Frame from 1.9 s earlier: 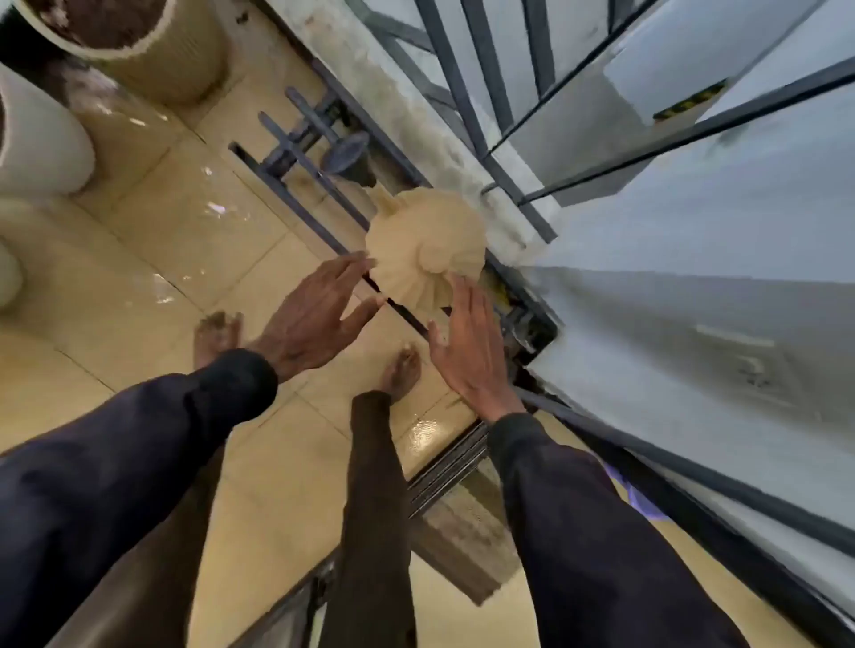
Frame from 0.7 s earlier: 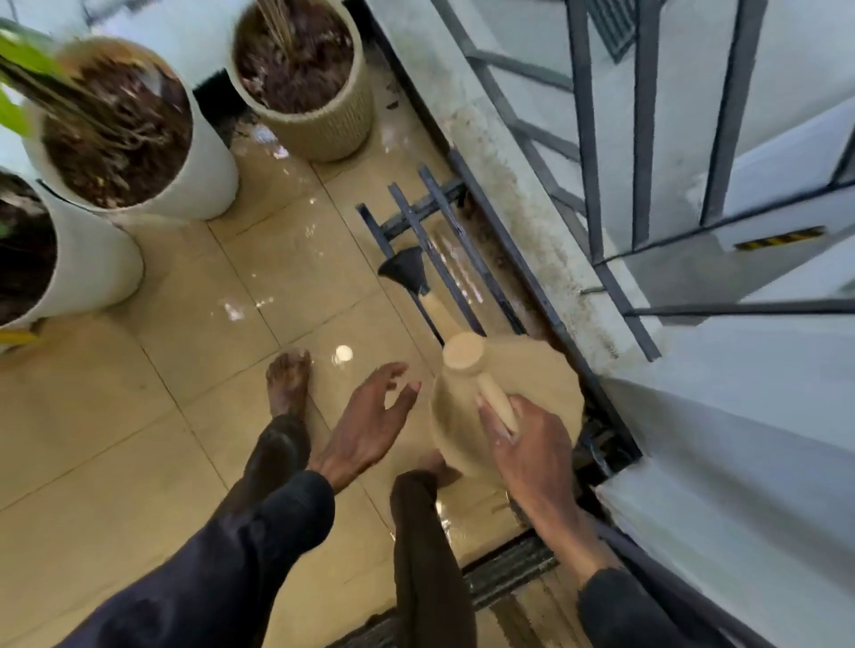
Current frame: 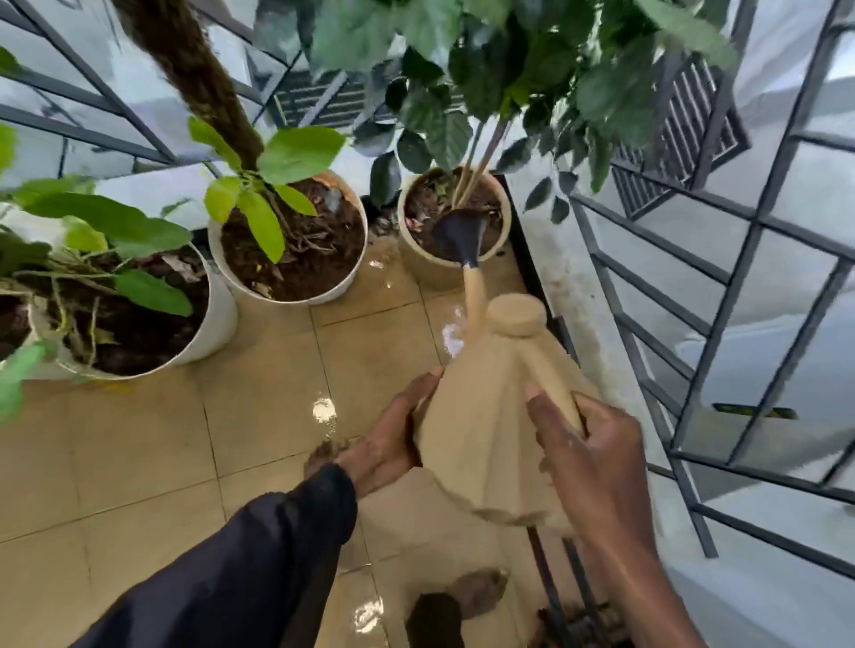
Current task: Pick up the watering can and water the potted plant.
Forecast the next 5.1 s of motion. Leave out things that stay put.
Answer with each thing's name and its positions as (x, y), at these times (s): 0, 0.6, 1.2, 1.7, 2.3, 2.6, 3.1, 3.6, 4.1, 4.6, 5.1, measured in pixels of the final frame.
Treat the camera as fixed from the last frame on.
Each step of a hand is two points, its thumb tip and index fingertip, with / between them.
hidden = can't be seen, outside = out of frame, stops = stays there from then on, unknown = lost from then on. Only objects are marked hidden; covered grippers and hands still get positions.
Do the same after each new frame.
beige watering can with black nozzle: (501, 421) (513, 332) (528, 308) (534, 299) (527, 304) (527, 306) (528, 305) (530, 307) (523, 317) (497, 321) (424, 352)
left hand: (440, 373)/(460, 383) (453, 313)/(467, 336) (469, 292)/(479, 320) (471, 281)/(481, 312) (467, 285)/(475, 317) (472, 283)/(473, 316) (468, 290)/(471, 305) (470, 295)/(468, 295) (466, 301)/(439, 285) (445, 317)/(418, 273) (374, 354)/(355, 315)
right hand: (529, 385)/(540, 442) (562, 265)/(562, 311) (582, 220)/(589, 271) (591, 215)/(589, 257) (589, 229)/(586, 267) (592, 238)/(592, 281) (621, 237)/(603, 295) (626, 244)/(605, 308) (605, 266)/(583, 321) (577, 281)/(558, 325) (481, 291)/(485, 345)

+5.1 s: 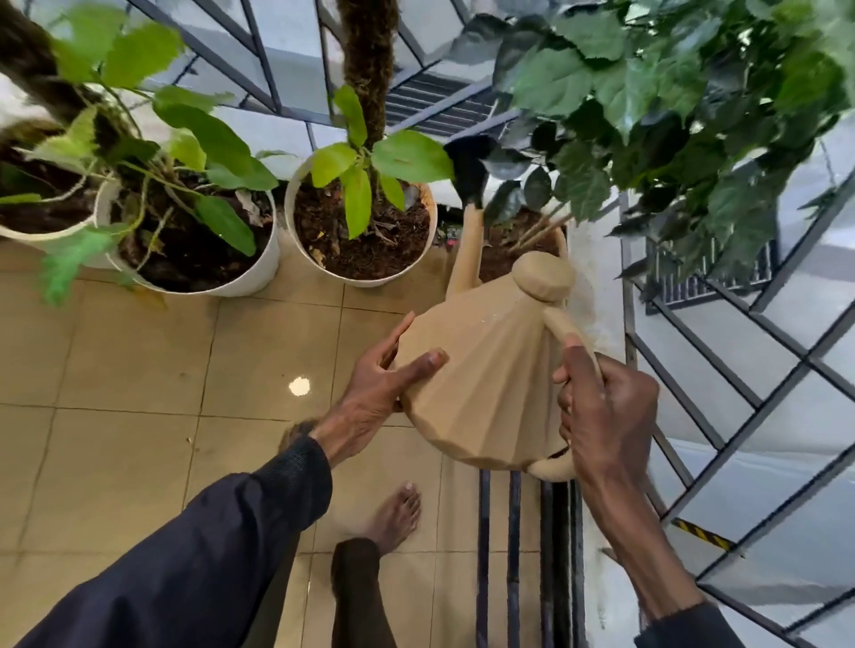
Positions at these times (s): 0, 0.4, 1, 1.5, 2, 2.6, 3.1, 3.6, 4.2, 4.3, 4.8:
beige watering can with black nozzle: (488, 371) (423, 375) (394, 348) (390, 344) (394, 342) (399, 337) (406, 331) (404, 325) (389, 321) (388, 320) (380, 325)
left hand: (441, 357)/(418, 312) (366, 365)/(353, 334) (335, 336)/(336, 332) (327, 333)/(333, 331) (329, 329)/(336, 329) (335, 327)/(342, 330) (339, 320)/(345, 330) (336, 311)/(340, 334) (322, 308)/(324, 336) (321, 307)/(323, 335) (320, 314)/(325, 323)
right hand: (570, 337)/(552, 386) (485, 315)/(475, 356) (437, 253)/(431, 295) (431, 245)/(446, 306) (435, 239)/(430, 281) (434, 226)/(453, 287) (442, 209)/(463, 276) (442, 198)/(449, 264) (424, 195)/(434, 261) (425, 196)/(434, 262) (428, 237)/(426, 287)

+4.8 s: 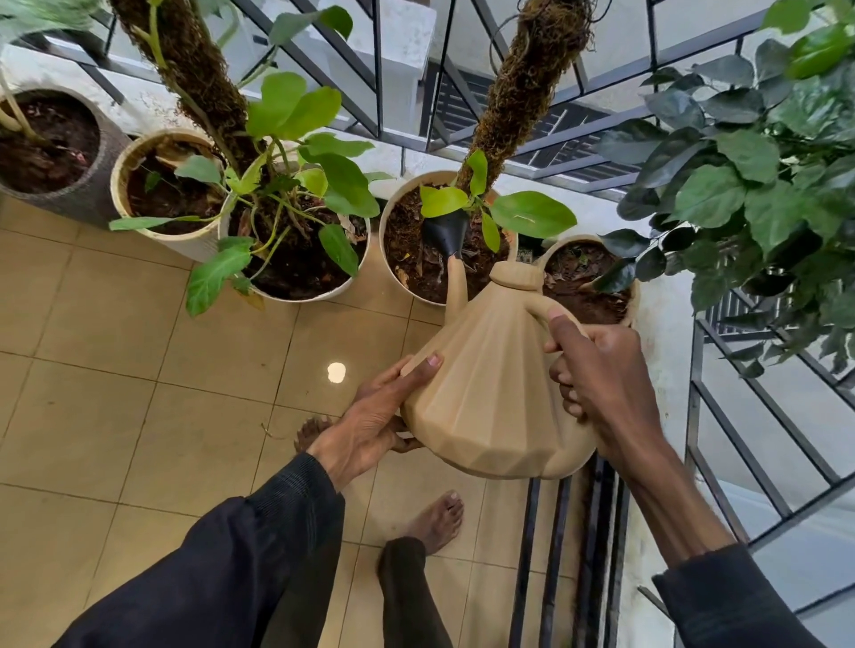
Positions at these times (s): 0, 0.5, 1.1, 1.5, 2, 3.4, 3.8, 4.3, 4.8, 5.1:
beige watering can with black nozzle: (494, 378) (474, 388) (434, 358) (432, 354) (369, 382) (301, 359) (300, 359) (300, 361) (273, 361) (261, 360)
left hand: (445, 363)/(431, 359) (431, 376)/(404, 330) (393, 352)/(381, 294) (385, 349)/(375, 287) (335, 395)/(324, 335) (236, 364)/(271, 367) (221, 362)/(273, 368) (241, 371)/(265, 362) (226, 391)/(221, 330) (220, 393)/(206, 322)
right hand: (553, 310)/(546, 355) (542, 331)/(534, 386) (510, 324)/(506, 392) (513, 323)/(502, 387) (420, 332)/(435, 385) (305, 253)/(348, 292) (305, 255)/(351, 293) (322, 276)/(361, 318) (325, 285)/(374, 355) (317, 293)/(367, 360)

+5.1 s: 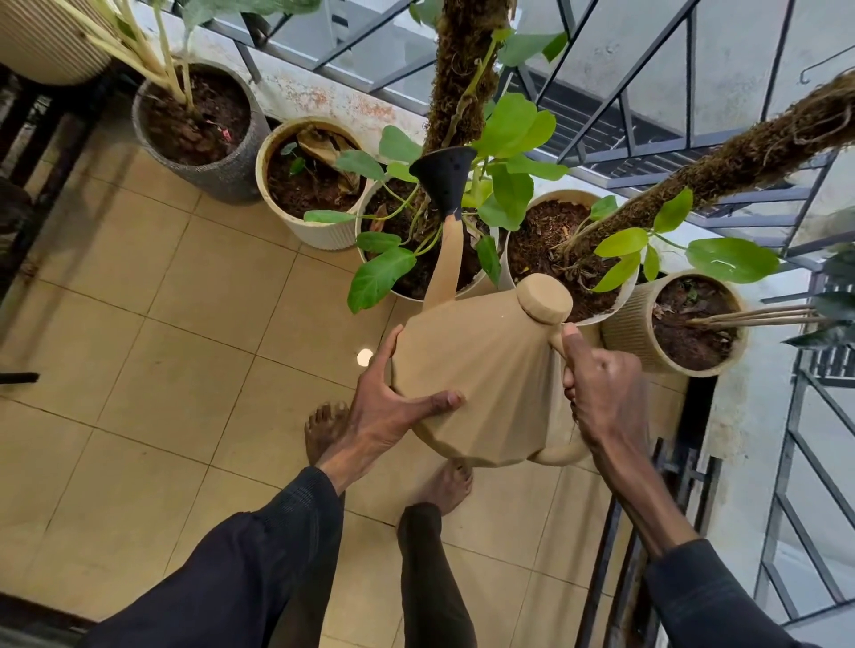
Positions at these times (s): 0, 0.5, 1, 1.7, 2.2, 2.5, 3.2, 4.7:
beige watering can with black nozzle: (481, 374) (435, 359) (325, 325) (279, 244) (265, 218) (252, 211) (247, 208) (234, 206)
left hand: (458, 403)/(402, 324) (415, 387)/(363, 298) (291, 347)/(280, 255) (231, 240)/(243, 225) (190, 192)/(234, 228) (184, 188)/(224, 224) (187, 195)/(219, 225) (184, 208)/(195, 181)
right hand: (571, 324)/(576, 387) (543, 319)/(522, 389) (419, 311)/(403, 380) (337, 154)/(330, 215) (312, 126)/(312, 180) (293, 110)/(296, 162) (281, 104)/(284, 157) (321, 155)/(295, 199)

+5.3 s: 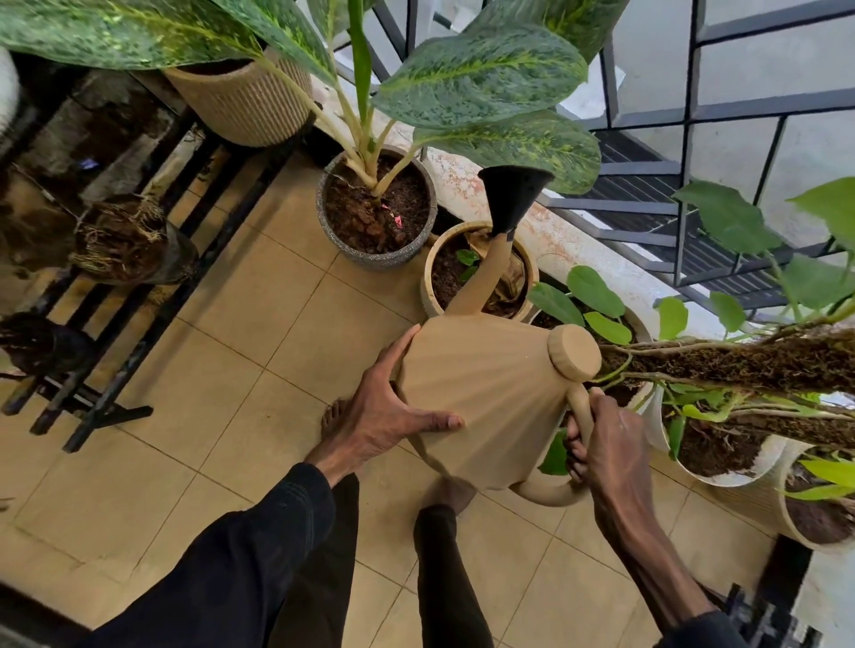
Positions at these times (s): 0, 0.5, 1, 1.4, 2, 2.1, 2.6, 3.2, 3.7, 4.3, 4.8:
beige watering can with black nozzle: (484, 397) (419, 373) (372, 294) (368, 268) (419, 224) (422, 219) (418, 208) (401, 195) (403, 203) (414, 218) (371, 227)
left hand: (463, 423)/(418, 326) (382, 387)/(356, 325) (317, 286)/(318, 294) (287, 252)/(303, 283) (318, 193)/(318, 264) (320, 186)/(319, 256) (301, 157)/(315, 248) (292, 175)/(311, 237) (297, 196)/(316, 253) (314, 208)/(324, 268) (264, 208)/(272, 226)
right hand: (598, 386)/(565, 434) (517, 313)/(491, 370) (441, 159)/(427, 229) (433, 86)/(433, 181) outside/(510, 118) outside/(516, 114) outside/(518, 102) outside/(479, 96) outside/(473, 96) outside/(492, 113) outside/(511, 140)

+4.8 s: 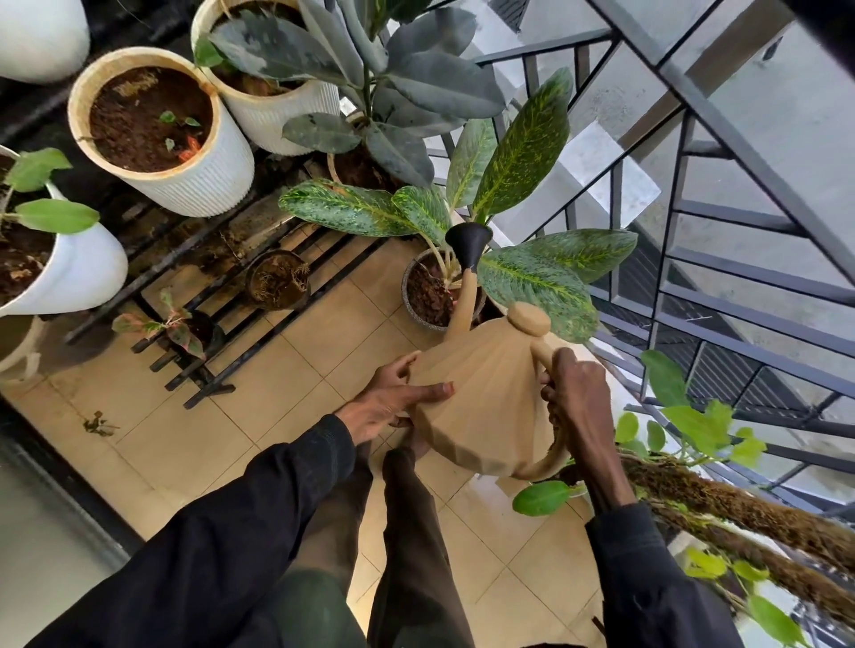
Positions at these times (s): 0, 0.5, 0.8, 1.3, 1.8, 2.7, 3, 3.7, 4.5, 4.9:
beige watering can with black nozzle: (484, 394) (476, 395) (479, 388) (438, 343) (352, 239) (342, 148) (334, 135) (336, 136) (352, 148) (364, 128)
left hand: (458, 390)/(423, 354) (449, 403)/(416, 335) (448, 403)/(418, 328) (407, 361)/(371, 291) (312, 214)/(311, 212) (289, 133)/(308, 169) (268, 91)/(305, 154) (274, 102)/(294, 142) (304, 122)/(304, 130) (315, 106)/(297, 91)
right hand: (560, 350)/(540, 387) (571, 378)/(538, 406) (583, 384)/(548, 408) (524, 329)/(505, 361) (402, 145)/(431, 221) (376, 43)/(398, 75) (379, 40)/(399, 62) (382, 34)/(407, 74) (407, 21)/(431, 130) (450, 29)/(452, 109)

